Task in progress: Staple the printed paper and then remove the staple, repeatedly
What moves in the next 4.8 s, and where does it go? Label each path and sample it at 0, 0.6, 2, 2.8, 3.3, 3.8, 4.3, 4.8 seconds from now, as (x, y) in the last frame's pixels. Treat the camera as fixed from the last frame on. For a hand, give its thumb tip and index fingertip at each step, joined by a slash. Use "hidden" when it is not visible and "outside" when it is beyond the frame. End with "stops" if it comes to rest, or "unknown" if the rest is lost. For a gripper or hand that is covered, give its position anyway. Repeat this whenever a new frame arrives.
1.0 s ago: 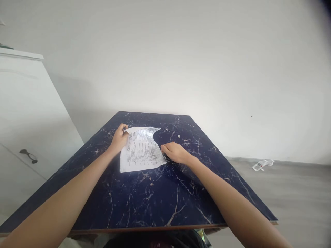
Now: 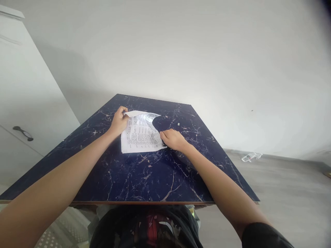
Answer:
printed white paper sheets: (141, 134) (140, 133) (150, 149) (181, 154) (149, 149) (119, 150) (151, 151) (153, 152)
black stapler with orange button: (168, 141) (173, 141) (161, 144) (193, 155) (160, 147) (131, 144) (161, 151) (163, 151)
left hand: (128, 117)/(127, 114) (128, 117)/(127, 114) (131, 119)/(126, 119) (128, 119)/(127, 122) (118, 113)/(121, 115) (113, 108)/(117, 111) (143, 136)/(145, 135) (143, 141)/(147, 137)
right hand: (162, 132)/(166, 142) (159, 139)/(162, 144) (163, 149)/(164, 146) (175, 128)/(178, 123) (140, 125)/(146, 119) (116, 127)/(109, 122) (148, 127)/(145, 123) (160, 151)/(158, 137)

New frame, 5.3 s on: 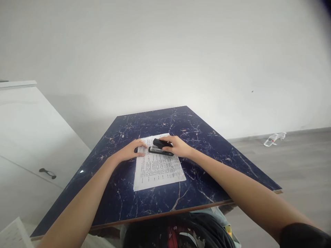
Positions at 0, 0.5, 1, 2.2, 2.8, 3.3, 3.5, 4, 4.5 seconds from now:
black stapler with orange button: (162, 147) (161, 151) (161, 150) (160, 150) (159, 138) (159, 141) (158, 142) (165, 136) (161, 147)
left hand: (145, 155)/(148, 149) (143, 159)/(148, 149) (154, 155)/(159, 143) (127, 136)/(129, 137) (141, 136)/(152, 139) (143, 138)/(149, 138) (144, 139)/(148, 138) (144, 138)/(146, 138) (155, 147)/(155, 140)
right hand: (162, 148)/(156, 141) (170, 142)/(161, 143) (171, 148)/(161, 145) (162, 153)/(159, 149) (168, 140)/(157, 140) (164, 147)/(154, 147) (163, 148)/(153, 149) (168, 139)/(163, 134) (159, 149)/(156, 140)

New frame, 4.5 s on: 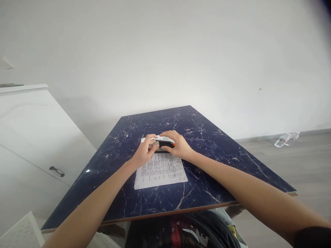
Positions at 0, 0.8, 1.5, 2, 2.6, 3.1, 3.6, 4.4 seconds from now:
small strip of staples: (126, 135) (126, 135) (126, 135) (128, 138) (129, 140) (129, 137) (147, 144) (148, 146)
small strip of staples: hidden (160, 147) (168, 136) (184, 129) (183, 133) (183, 132) (183, 133) hidden
left hand: (159, 145)/(159, 139) (160, 150)/(158, 147) (148, 140)/(149, 138) (122, 138)/(124, 135) (129, 142)/(132, 140) (133, 136)/(134, 137) (153, 149)/(150, 146) (152, 151)/(152, 149)
right hand: (163, 148)/(160, 138) (163, 149)/(160, 147) (172, 137)/(171, 138) (187, 131)/(186, 131) (187, 132)/(184, 131) (188, 131)/(184, 130) (187, 133)/(183, 132) (185, 135)/(181, 135)

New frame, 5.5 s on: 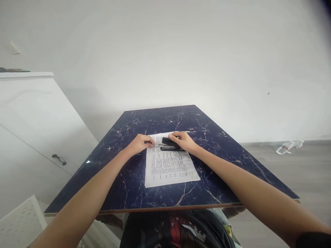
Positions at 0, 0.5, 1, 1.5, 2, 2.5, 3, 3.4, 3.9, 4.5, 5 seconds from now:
printed white paper sheets: (169, 160) (169, 160) (169, 160) (168, 162) (159, 148) (151, 138) (148, 138) (149, 140) (150, 139) (151, 141) (151, 148)
black stapler with orange button: (173, 144) (172, 145) (172, 145) (170, 145) (183, 132) (185, 138) (184, 145) (181, 146) (180, 147) (180, 145) (177, 134)
left hand: (154, 146)/(155, 146) (161, 148)/(161, 146) (163, 146)/(161, 142) (155, 144)/(148, 139) (146, 133)/(147, 130) (138, 125)/(139, 124) (137, 124)/(138, 124) (138, 125)/(140, 124) (139, 126)/(141, 124) (140, 128)/(142, 127) (143, 139)/(136, 133)
right hand: (168, 137)/(171, 142) (170, 134)/(172, 143) (170, 133)/(170, 141) (166, 149)/(166, 143) (182, 132)/(182, 128) (183, 139)/(177, 133) (182, 149)/(175, 145) (172, 142)/(173, 147) (170, 143)/(173, 148) (171, 149)/(174, 147) (175, 138)/(177, 136)

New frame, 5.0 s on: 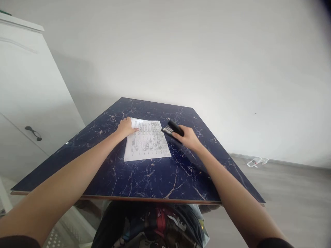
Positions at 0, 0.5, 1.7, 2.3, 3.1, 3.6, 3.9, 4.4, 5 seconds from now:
printed white paper sheets: (146, 140) (158, 153) (134, 146) (125, 146) (158, 150) (161, 151) stops
black stapler with orange button: (174, 131) (175, 151) (152, 143) (142, 144) (175, 153) (160, 136) stops
left hand: (138, 130)/(131, 122) (136, 123)/(130, 121) (112, 104)/(117, 110) (118, 106)/(122, 111) (148, 144)/(151, 139) (148, 147)/(148, 139) (149, 146)/(151, 134) (152, 148)/(159, 133) (153, 139)/(157, 132)
right hand: (172, 134)/(174, 133) (176, 155)/(176, 150) (136, 126)/(140, 121) (130, 136)/(123, 131) (170, 139)/(173, 140) (161, 135)/(157, 130) (161, 135)/(157, 136) (172, 139)/(162, 137) (162, 141)/(160, 140)

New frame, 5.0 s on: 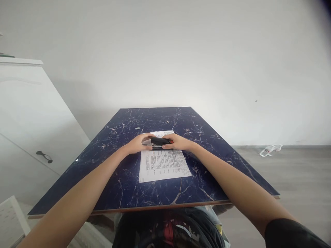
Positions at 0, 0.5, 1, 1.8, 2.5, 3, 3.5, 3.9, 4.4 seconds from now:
black stapler with orange button: (161, 143) (158, 137) (164, 140) stops
small strip of staples: hidden hidden hidden (176, 126) (182, 129) stops
small strip of staples: (138, 128) (138, 128) hidden hidden hidden (148, 138) (149, 140) hidden hidden
left hand: (154, 146)/(157, 138) (145, 131)/(149, 132) (146, 128)/(145, 126) (146, 131)/(145, 131) (135, 135)/(138, 133) (148, 138)/(148, 139) (149, 141)/(151, 141) (146, 141)/(147, 142) (149, 142)/(152, 143)
right hand: (163, 146)/(161, 146) (164, 140)/(154, 138) (165, 143)/(164, 140) (176, 127)/(176, 124) (187, 124)/(185, 126) (180, 129)/(178, 131) (179, 130)/(177, 132) (162, 143)/(163, 140) (162, 144)/(165, 142)

